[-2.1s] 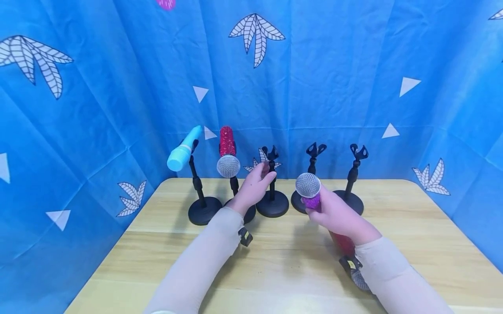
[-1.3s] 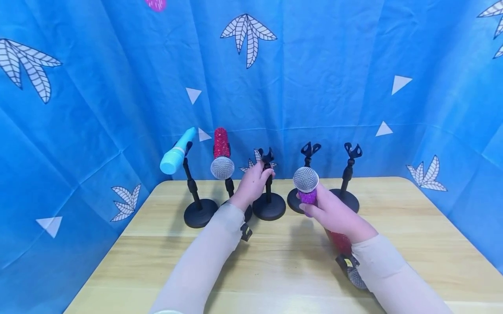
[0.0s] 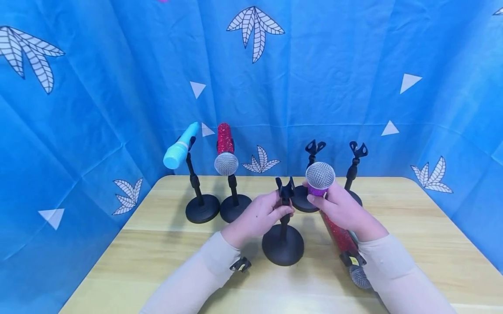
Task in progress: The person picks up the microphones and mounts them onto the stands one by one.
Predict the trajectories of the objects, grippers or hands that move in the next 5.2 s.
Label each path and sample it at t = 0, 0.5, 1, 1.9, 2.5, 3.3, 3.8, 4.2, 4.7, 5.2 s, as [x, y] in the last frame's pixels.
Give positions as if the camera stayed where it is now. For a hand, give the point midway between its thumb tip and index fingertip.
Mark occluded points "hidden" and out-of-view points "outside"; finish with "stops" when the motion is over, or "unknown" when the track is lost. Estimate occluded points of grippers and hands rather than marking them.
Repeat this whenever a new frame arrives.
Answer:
purple glitter microphone: [318, 188] [311, 174] [299, 167] [289, 174] [290, 178] [290, 179] [288, 183] [288, 185] [288, 194] [286, 192]
black microphone stand: [284, 227] [287, 228] [287, 228] [287, 228] [287, 228] [287, 229] [287, 229] [287, 229] [286, 242] [284, 239]
right hand: [303, 189] [296, 177] [284, 176] [274, 185] [272, 188] [274, 190] [272, 192] [273, 192] [271, 198] [270, 195]

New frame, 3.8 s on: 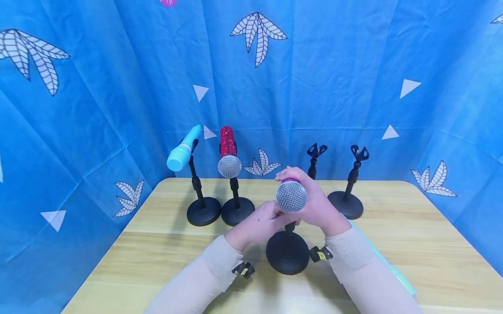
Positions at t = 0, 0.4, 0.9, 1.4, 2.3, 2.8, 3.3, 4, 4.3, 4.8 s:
purple glitter microphone: [291, 186] [291, 187] [291, 196] [289, 194] stops
black microphone stand: [289, 232] [289, 232] [288, 245] stops
left hand: [295, 218] [295, 217] [292, 211] [291, 209] [292, 209] [290, 213] [290, 210] [291, 212] [290, 212] [286, 211]

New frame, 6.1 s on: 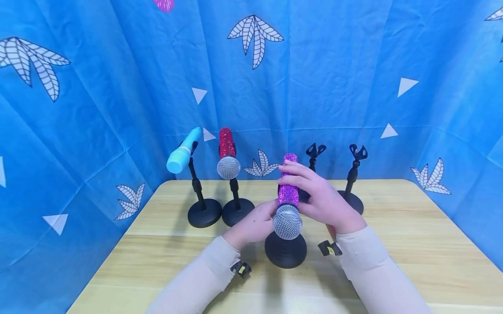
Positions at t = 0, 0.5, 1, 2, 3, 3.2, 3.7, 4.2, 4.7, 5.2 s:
purple glitter microphone: [288, 193] [288, 193] [288, 192] [289, 193] [289, 193] [290, 193] [289, 192] [290, 190] [290, 179] [292, 178]
black microphone stand: [286, 243] [286, 243] [286, 243] [286, 243] [286, 243] [286, 243] [286, 243] [287, 241] [287, 234] [287, 233]
right hand: [282, 192] [281, 192] [282, 192] [282, 192] [283, 192] [283, 192] [282, 191] [282, 188] [284, 176] [283, 177]

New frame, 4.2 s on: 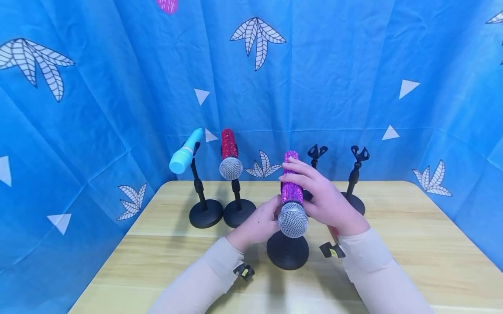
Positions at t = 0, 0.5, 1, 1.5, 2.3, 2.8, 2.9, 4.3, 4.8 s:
purple glitter microphone: [292, 190] [293, 179] stops
right hand: [284, 189] [286, 176] [285, 177] stops

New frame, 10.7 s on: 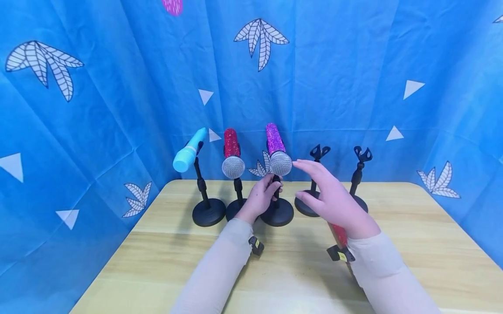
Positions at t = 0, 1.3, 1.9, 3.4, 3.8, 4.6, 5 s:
red glitter microphone: [341, 236] [348, 250] [322, 241] [351, 181] [351, 180] [350, 177] [357, 173]
black microphone stand: [314, 184] [314, 184] [314, 184] [315, 181] [315, 181] [316, 191] [317, 201]
left hand: [277, 181] [266, 178] [274, 184] [313, 165] [314, 166] [320, 181] [322, 191]
right hand: [292, 179] [337, 239] [318, 235] [341, 184] [342, 182] [342, 177] [349, 173]

